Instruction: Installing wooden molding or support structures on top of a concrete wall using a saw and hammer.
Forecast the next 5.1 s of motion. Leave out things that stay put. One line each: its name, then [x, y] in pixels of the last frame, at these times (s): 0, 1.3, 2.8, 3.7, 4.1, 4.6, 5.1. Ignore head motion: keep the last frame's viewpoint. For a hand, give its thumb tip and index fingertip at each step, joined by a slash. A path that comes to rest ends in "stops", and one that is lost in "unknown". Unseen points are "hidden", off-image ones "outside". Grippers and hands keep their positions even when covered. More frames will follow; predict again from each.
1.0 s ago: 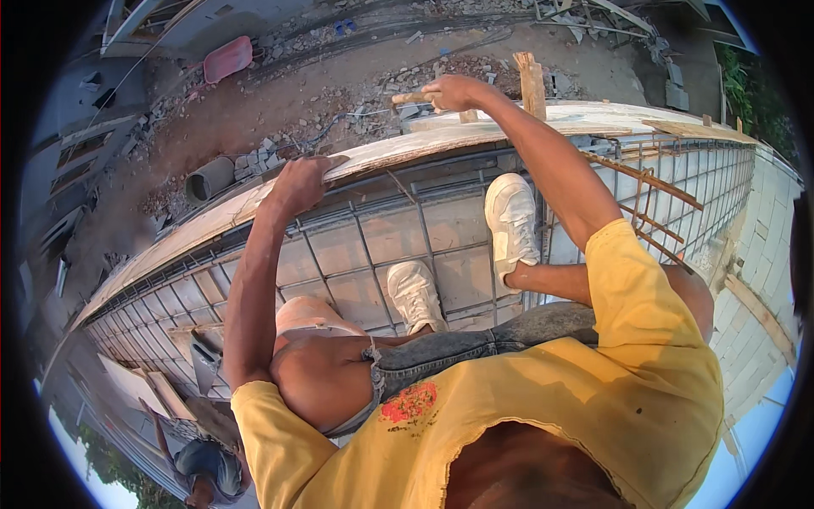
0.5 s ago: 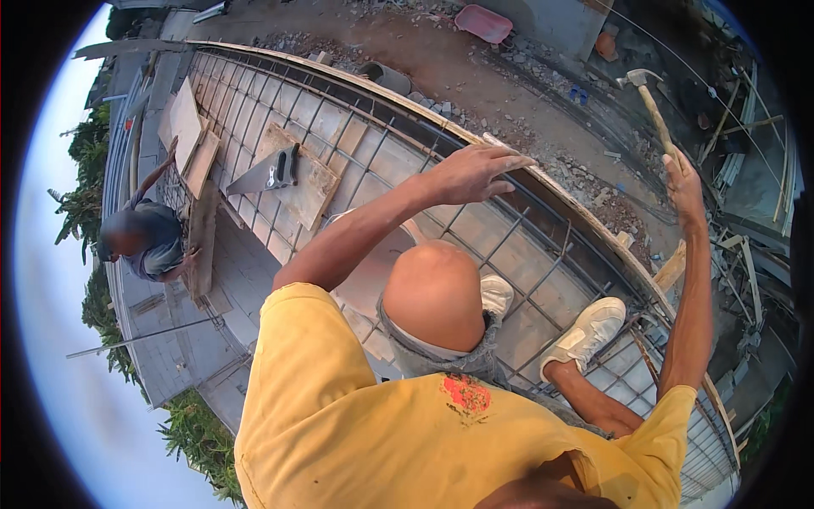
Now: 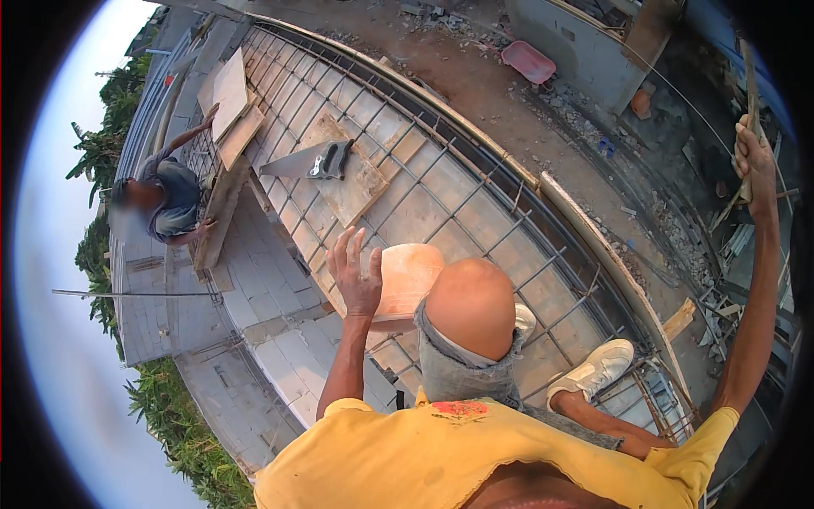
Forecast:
claw hammer with wooden handle: [752, 104] [736, 180] [679, 163] [673, 177] [662, 184] [669, 178] [675, 180]
pale pink plastic bucket: [401, 285] [363, 247] [372, 250] [378, 239] stops
small metal nail: hidden hidden hidden hidden hidden [372, 230] [420, 131]
left hand: [382, 255]/[365, 235] [338, 287]/[324, 287] [389, 259]/[392, 251] [384, 227]/[387, 225] [391, 234]/[390, 225] [371, 222]/[374, 223] [422, 135]/[421, 124]
right hand: [739, 123]/[735, 121] [716, 170]/[729, 168] [670, 203]/[674, 208] [664, 222]/[670, 224] [656, 230]/[662, 232] [660, 222]/[665, 225] [663, 220]/[667, 224]

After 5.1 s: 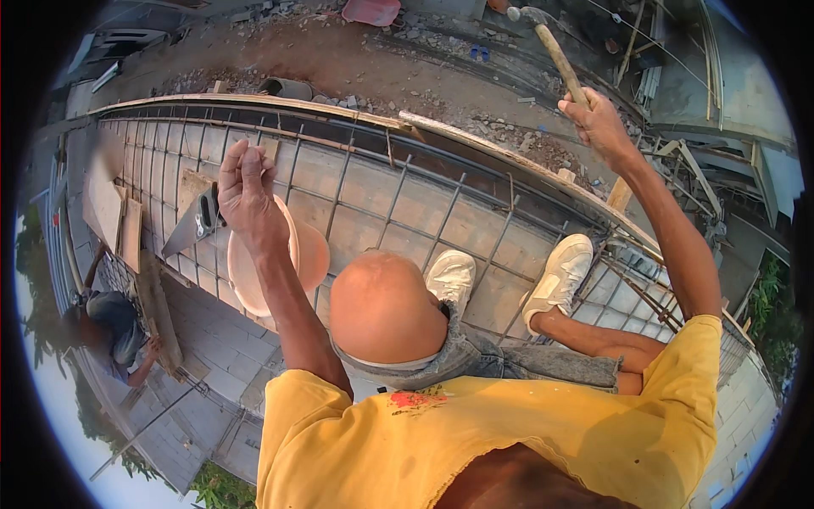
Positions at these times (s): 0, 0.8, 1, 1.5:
claw hammer with wooden handle: [557, 56] [566, 120] stops
small metal nail: [248, 150] [387, 135] [404, 135] [441, 135]
left hand: [251, 153]/[246, 142] [458, 111]/[452, 111] [463, 118]/[458, 117] [453, 131]/[450, 132]
right hand: [562, 103]/[568, 105] [565, 136]/[572, 132] [564, 136]/[569, 131] [564, 148]/[564, 142]

